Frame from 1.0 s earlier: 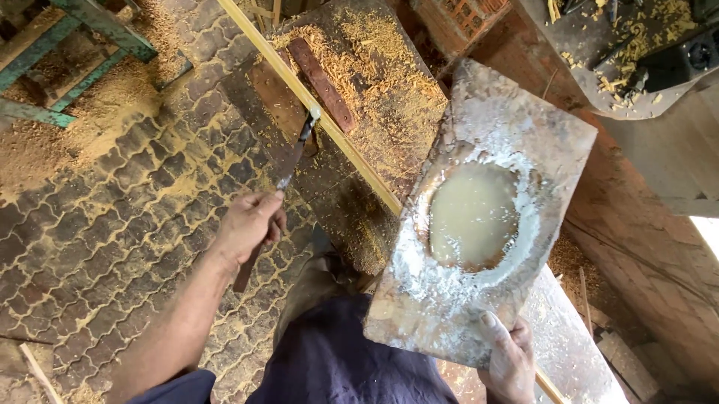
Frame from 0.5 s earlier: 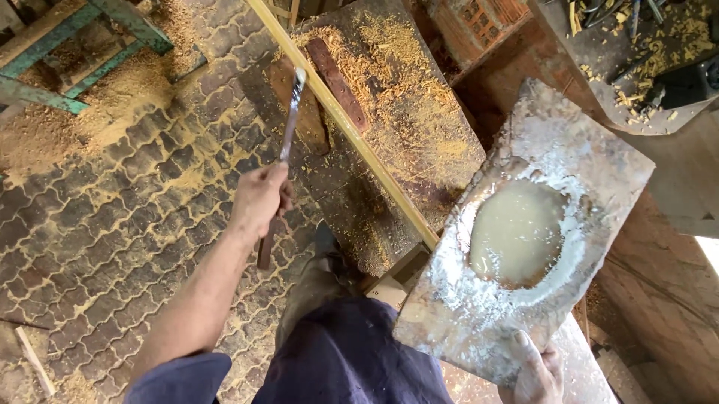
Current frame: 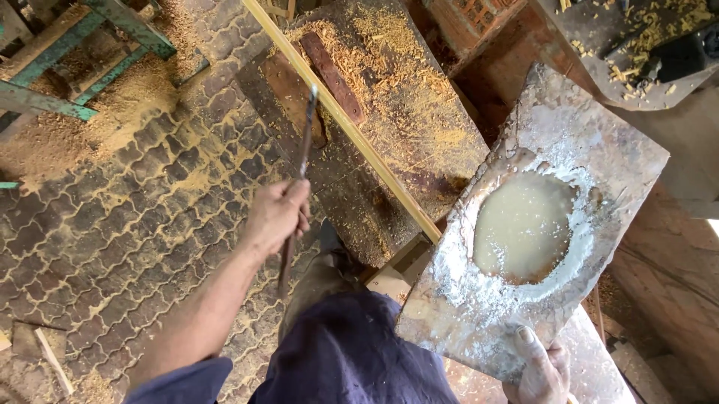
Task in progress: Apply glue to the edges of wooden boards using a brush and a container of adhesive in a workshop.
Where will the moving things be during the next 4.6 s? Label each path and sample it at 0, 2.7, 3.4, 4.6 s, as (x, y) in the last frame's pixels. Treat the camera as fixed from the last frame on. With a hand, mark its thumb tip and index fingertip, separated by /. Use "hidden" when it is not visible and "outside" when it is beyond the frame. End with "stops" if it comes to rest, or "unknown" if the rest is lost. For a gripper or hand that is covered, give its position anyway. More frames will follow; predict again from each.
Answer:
long thin glue applicator stick: (299, 189) (355, 218) (403, 299) (427, 384)
rectangular wooden glue tray with round hollow: (528, 228) hidden (612, 345) (545, 307)
left hand: (304, 187)/(309, 201) (369, 214)/(363, 231) (413, 307)/(401, 315) (420, 386)/outside

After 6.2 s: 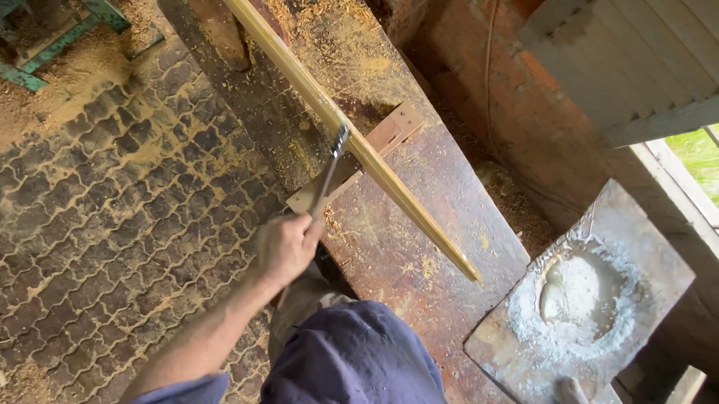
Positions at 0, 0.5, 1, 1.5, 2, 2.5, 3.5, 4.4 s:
long thin glue applicator stick: (313, 213) (292, 196) (281, 188) (352, 285) (330, 223) (225, 132) (397, 260) (395, 311)
rectangular wooden glue tray with round hollow: hidden hidden (559, 284) (561, 270) (555, 286) (528, 305) (503, 301) (500, 299)
left hand: (321, 220)/(314, 232) (302, 197)/(295, 218) (296, 174)/(297, 188) (366, 283)/(348, 304) (343, 233)/(328, 251) (241, 152)/(211, 160) (388, 301)/(374, 263) (399, 337)/(382, 324)

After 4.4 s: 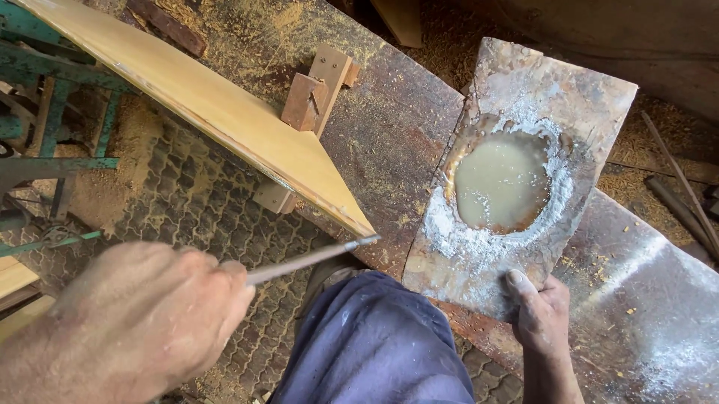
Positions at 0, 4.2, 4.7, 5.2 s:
long thin glue applicator stick: (225, 283) outside outside outside
rectangular wooden glue tray with round hollow: (509, 183) (627, 161) (250, 122) (203, 156)
left hand: (229, 307)/(213, 300) outside outside outside
right hand: (517, 278)/(510, 274) (681, 303)/(679, 283) (240, 242)/(243, 230) (175, 255)/(178, 255)

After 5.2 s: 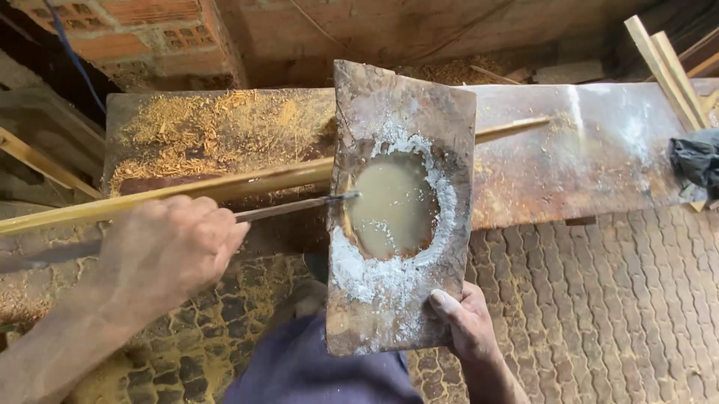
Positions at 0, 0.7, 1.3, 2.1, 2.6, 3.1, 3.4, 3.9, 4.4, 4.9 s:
long thin glue applicator stick: (185, 229) (246, 223) (201, 186) (194, 186) (214, 157) (231, 145) (206, 165) (227, 172) (193, 202) (196, 196)
rectangular wooden glue tray with round hollow: (399, 210) (380, 257) (246, 224) (246, 217) (243, 217) (224, 213) (264, 240) (265, 236) (277, 223) (264, 214)
left hand: (245, 237)/(220, 249) (249, 239)/(234, 242) (225, 214)/(217, 207) (217, 205)/(200, 206) (225, 170)/(211, 177) (246, 158)/(217, 162) (208, 177)/(188, 178) (229, 174)/(221, 182) (177, 207)/(179, 209) (189, 204)/(186, 207)
right hand: (441, 297)/(434, 304) (386, 338)/(377, 341) (322, 358)/(321, 340) (301, 347)/(300, 333) (294, 363)/(295, 344) (299, 367)/(304, 348) (317, 346)/(321, 334) (308, 320)/(310, 313) (331, 300)/(330, 294) (352, 318)/(351, 308)

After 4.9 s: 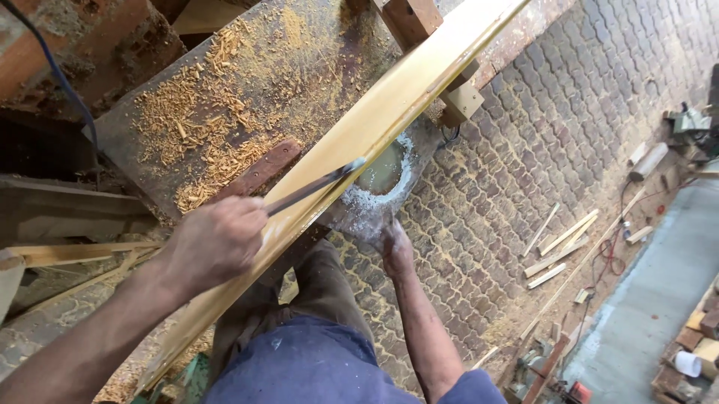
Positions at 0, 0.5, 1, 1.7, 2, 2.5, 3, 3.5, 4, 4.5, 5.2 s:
long thin glue applicator stick: (253, 218) (260, 210) (247, 247) (244, 240) (222, 258) (259, 260) (172, 352) (154, 357) (209, 315) (163, 380) (212, 321)
rectangular wooden glue tray with round hollow: (380, 174) (356, 217) stops
left hand: (254, 229)/(252, 233) (259, 219)/(252, 229) (242, 258)/(245, 261) (250, 245)/(247, 263) (226, 264)/(219, 282) (269, 267)/(254, 269) (190, 360)/(175, 363) (162, 362)/(169, 367) (222, 308)/(210, 333) (170, 381)/outside (233, 323)/(221, 343)
right hand: (397, 222)/(386, 217) (382, 281)/(379, 279) (386, 292)/(383, 288) (373, 300)/(375, 294) (374, 326)/(372, 325) (379, 304)/(379, 298) (383, 302)/(382, 298) (381, 297)/(383, 290) (308, 305)/(311, 272) (314, 311)/(312, 276) (304, 312)/(300, 278)

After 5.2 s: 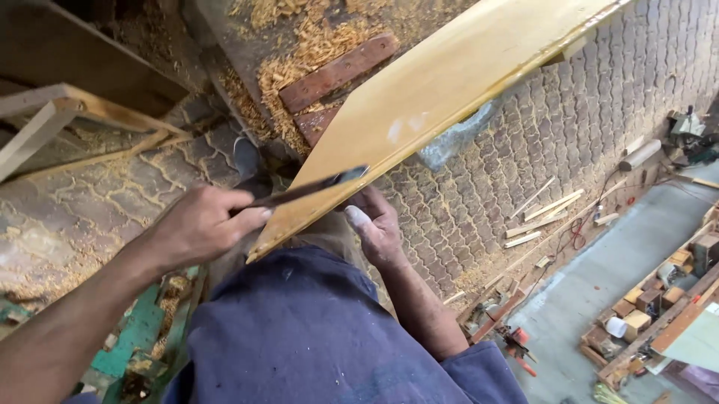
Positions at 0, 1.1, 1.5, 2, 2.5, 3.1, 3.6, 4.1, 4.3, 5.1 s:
long thin glue applicator stick: (242, 209) (267, 118) (283, 119) (176, 288) (213, 284) (291, 182) (422, 181) (406, 110) (422, 121) (482, 146)
left hand: (268, 214)/(247, 236) (289, 132)/(275, 138) (307, 132)/(293, 136) (166, 319)/(177, 299) (231, 284)/(215, 309) (293, 197)/(275, 206) (422, 187)/(417, 184) (412, 117)/(406, 132) (426, 127)/(416, 140) (484, 157)/(485, 167)
right hand: (350, 211)/(345, 177) (368, 199)/(367, 177) (364, 198)/(362, 179) (351, 189)/(353, 169) (381, 192)/(373, 182) (357, 187)/(350, 171) (441, 167)/(441, 160) (439, 132)/(432, 129) (439, 130)/(432, 129) (437, 139)/(428, 137)

